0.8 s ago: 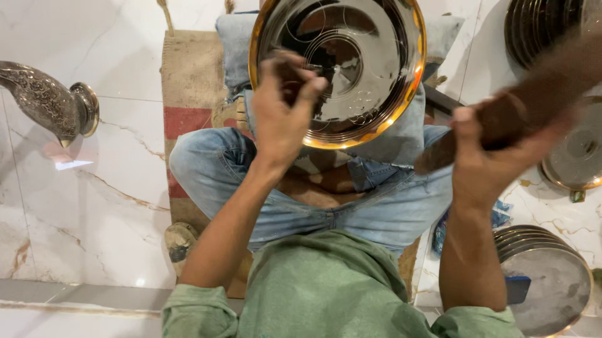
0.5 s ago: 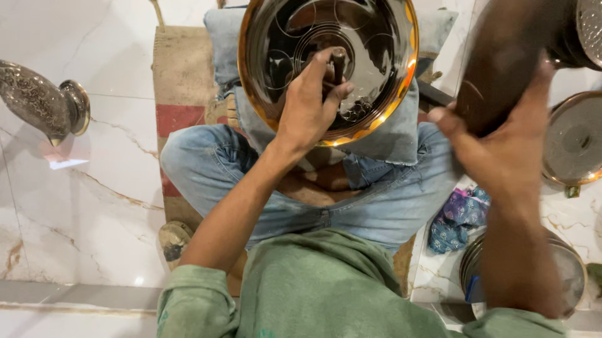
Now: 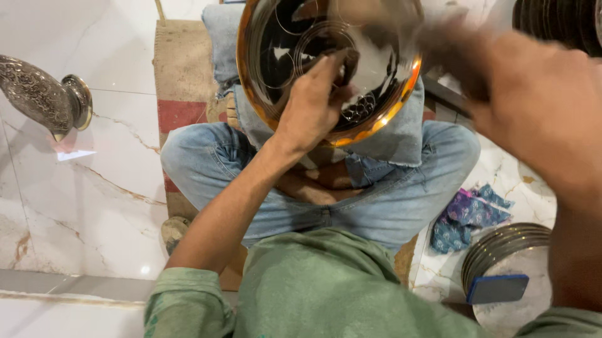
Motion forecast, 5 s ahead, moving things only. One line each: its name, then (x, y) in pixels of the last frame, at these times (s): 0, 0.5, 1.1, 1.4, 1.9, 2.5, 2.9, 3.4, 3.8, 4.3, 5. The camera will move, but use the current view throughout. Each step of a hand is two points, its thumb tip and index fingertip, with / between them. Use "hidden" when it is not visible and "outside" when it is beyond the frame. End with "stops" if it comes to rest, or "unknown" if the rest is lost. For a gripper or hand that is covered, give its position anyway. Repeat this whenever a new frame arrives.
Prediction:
wooden mallet stick: (437, 45) (483, 52) (458, 99) (476, 133) (525, 124) (454, 158) (472, 67) (414, 56) (534, 74) (493, 137) (501, 75)
small metal chisel: (344, 70) (357, 77) (371, 92) (351, 66) (388, 69) (387, 96) (355, 66) (322, 70) (367, 61) (388, 96) (350, 71)
left hand: (354, 88)/(351, 53) (356, 98)/(360, 63) (362, 112)/(374, 80) (363, 86)/(374, 48) (380, 90)/(411, 48) (371, 108)/(407, 91) (364, 82)/(376, 46) (338, 72)/(326, 53) (370, 74)/(387, 29) (373, 107)/(408, 83) (355, 87)/(365, 51)
right hand: (467, 89)/(468, 10) (469, 113)/(471, 52) (456, 135)/(488, 78) (453, 167)/(499, 138) (460, 161)/(525, 130) (414, 183)/(470, 152) (472, 132)/(503, 58) (457, 107)/(429, 27) (469, 113)/(524, 70) (430, 171)/(481, 140) (471, 126)/(499, 65)

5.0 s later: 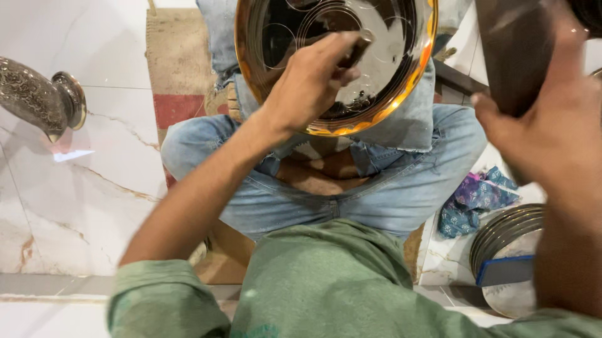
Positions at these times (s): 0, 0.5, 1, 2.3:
wooden mallet stick: (515, 52) (397, 42) (538, 58) (472, 34)
small metal chisel: (354, 54) (309, 71) (360, 48) (326, 60)
left hand: (360, 72)/(370, 32) (333, 66)/(318, 54) (365, 70)/(372, 29) (342, 75)/(333, 52)
right hand: (482, 107)/(514, 40) (479, 88)/(431, 28) (480, 89)/(542, 38) (471, 63)/(461, 7)

